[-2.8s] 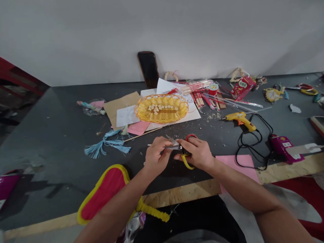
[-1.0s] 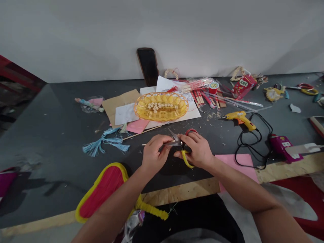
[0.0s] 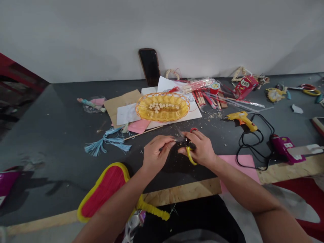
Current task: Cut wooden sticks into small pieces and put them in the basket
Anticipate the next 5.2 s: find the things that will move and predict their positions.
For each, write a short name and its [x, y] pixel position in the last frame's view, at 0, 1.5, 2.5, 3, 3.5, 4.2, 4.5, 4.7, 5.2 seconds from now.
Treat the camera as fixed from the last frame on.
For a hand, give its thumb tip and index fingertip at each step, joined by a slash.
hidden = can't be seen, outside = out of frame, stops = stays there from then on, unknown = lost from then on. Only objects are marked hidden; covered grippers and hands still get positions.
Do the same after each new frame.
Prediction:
scissors with yellow and red handles: [187, 142] [182, 148] stops
thin wooden stick: [160, 144] [160, 152] stops
left hand: [172, 142]/[174, 142] [172, 144]/[174, 149] [173, 144]/[175, 146] stops
right hand: [177, 153]/[180, 135] [174, 155]/[176, 138] [173, 157]/[176, 139] [173, 158]/[175, 137] stops

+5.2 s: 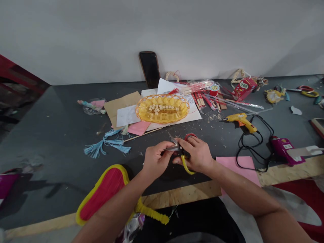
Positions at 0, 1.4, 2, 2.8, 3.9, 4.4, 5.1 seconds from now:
scissors with yellow and red handles: [181, 149] [181, 150] [182, 152] [180, 149] [180, 150] [181, 149] [194, 138]
thin wooden stick: [159, 154] [160, 154] [160, 154] [160, 153] [158, 154] [159, 154] [154, 150]
right hand: [172, 162]/[175, 139] [172, 162]/[175, 141] [173, 163]/[174, 145] [171, 161]/[175, 140] [173, 159]/[175, 143] [172, 160]/[175, 142] [186, 145]/[181, 142]

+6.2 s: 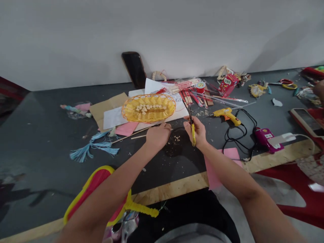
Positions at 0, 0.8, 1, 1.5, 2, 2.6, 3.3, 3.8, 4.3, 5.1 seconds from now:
scissors with yellow and red handles: [191, 123] [172, 142] [172, 145] [170, 146] [169, 147] [169, 146] [172, 142] [170, 144] [171, 143] [169, 148]
thin wooden stick: hidden [144, 142] [146, 143] [146, 143] [146, 148] [146, 147] [144, 146] [145, 149] [145, 148] [147, 152]
right hand: [184, 123]/[184, 119] [166, 149]/[167, 138] [164, 153]/[166, 140] [163, 155]/[165, 140] [162, 157]/[164, 141] [162, 157]/[165, 139] [163, 153]/[167, 136] [163, 153]/[165, 137] [165, 149]/[167, 138] [160, 157]/[163, 141]

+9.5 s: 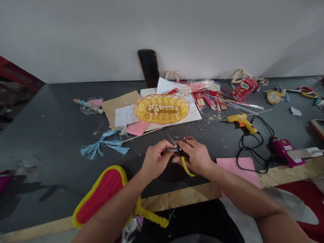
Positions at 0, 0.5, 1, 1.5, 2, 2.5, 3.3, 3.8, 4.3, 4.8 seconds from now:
scissors with yellow and red handles: [180, 151] [179, 150] [179, 151] [180, 154] [180, 152] [179, 152] [192, 138] [191, 144] [189, 146] [197, 139]
left hand: [172, 150]/[174, 153] [172, 148]/[174, 151] [173, 149]/[174, 153] [172, 149]/[175, 152] [173, 149]/[175, 152] [171, 148]/[174, 150] [173, 145]/[175, 146] [173, 145]/[174, 144] [172, 145]/[176, 140] [170, 144]/[172, 142]
right hand: [171, 161]/[175, 143] [173, 159]/[174, 142] [172, 160]/[174, 144] [171, 164]/[173, 146] [171, 164]/[174, 143] [172, 161]/[175, 146] [191, 140]/[182, 143] [192, 131]/[178, 151] [191, 137]/[179, 153] [188, 143]/[188, 133]

